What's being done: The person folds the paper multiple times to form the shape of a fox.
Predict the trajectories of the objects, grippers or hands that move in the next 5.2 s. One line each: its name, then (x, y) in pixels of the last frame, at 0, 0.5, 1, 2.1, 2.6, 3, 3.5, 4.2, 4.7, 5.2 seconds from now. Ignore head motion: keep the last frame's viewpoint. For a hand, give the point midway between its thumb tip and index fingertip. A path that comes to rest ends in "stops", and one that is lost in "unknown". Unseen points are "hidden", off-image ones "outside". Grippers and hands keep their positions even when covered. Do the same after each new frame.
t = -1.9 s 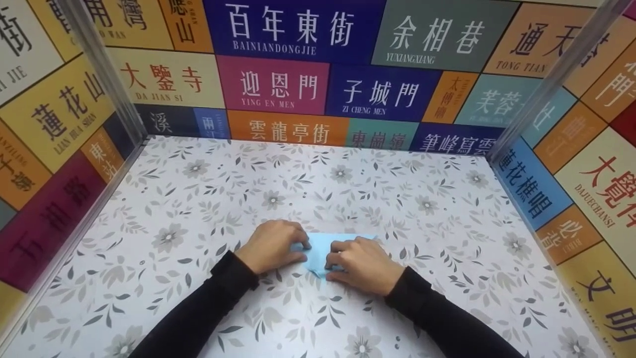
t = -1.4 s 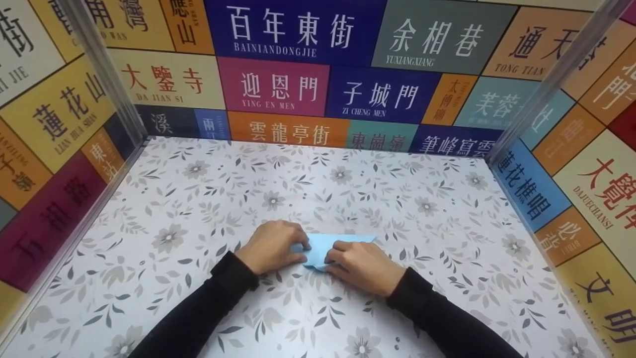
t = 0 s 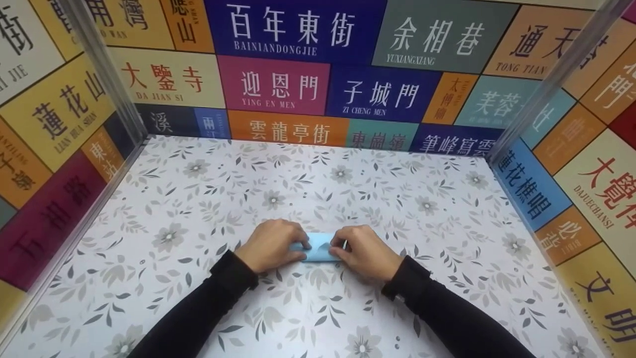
right hand: (336, 246) (336, 240) (336, 235) (334, 234) stops

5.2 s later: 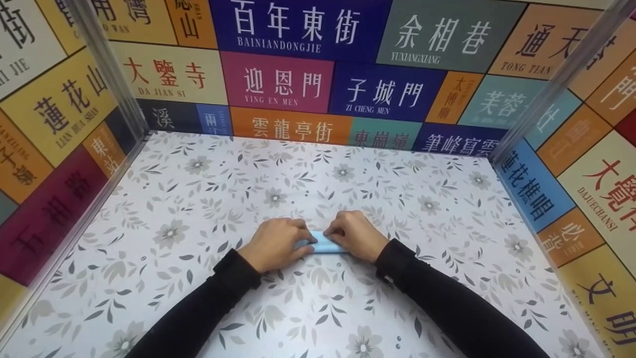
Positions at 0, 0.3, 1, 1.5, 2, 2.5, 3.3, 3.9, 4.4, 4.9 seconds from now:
left hand: (321, 241) (322, 238) (324, 240) (332, 245) (327, 252) (326, 256) (312, 259) (299, 264) (303, 261) (315, 252)

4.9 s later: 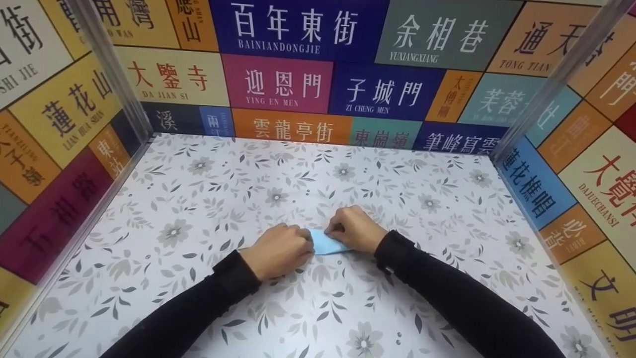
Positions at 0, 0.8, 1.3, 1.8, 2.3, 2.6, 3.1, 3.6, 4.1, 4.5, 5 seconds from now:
right hand: (335, 229) (335, 230) (335, 234) (330, 246) (333, 246) (335, 246) (339, 246) (342, 246) (348, 246) (353, 247) (359, 247)

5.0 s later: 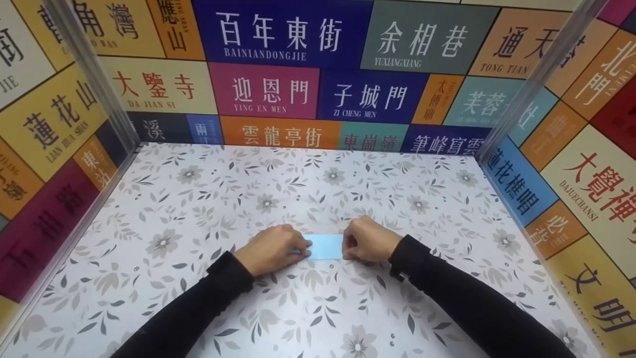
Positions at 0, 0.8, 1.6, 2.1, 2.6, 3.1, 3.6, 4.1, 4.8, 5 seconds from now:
right hand: (351, 250) (356, 251) (353, 235) (341, 234) (334, 237) (333, 238) (333, 238) (333, 238) (337, 237) (342, 237)

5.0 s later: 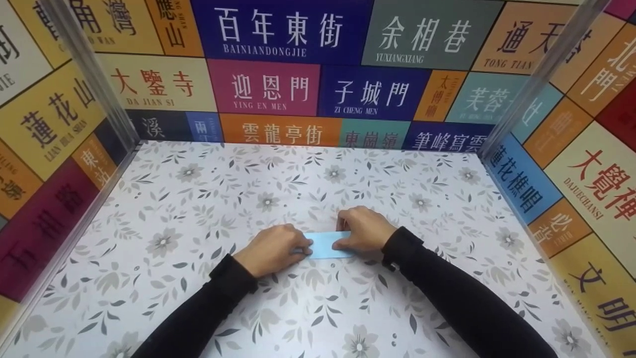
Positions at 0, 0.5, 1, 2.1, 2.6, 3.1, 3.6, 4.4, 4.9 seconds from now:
right hand: (343, 236) (349, 234) (359, 230) (357, 235) (351, 239) (346, 240) (344, 240) (350, 235) (346, 244)

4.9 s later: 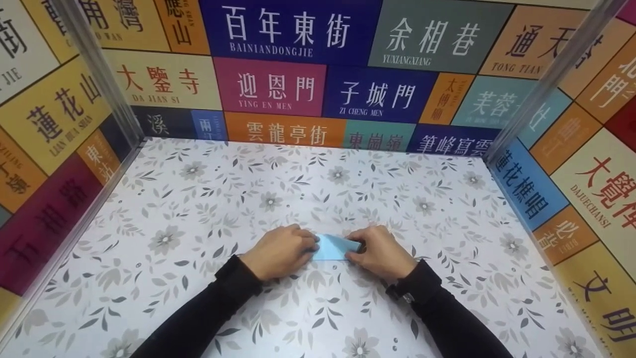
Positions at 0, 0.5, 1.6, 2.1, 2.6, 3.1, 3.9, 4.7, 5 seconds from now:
right hand: (348, 246) (343, 247) (344, 245) (342, 252) (338, 261) stops

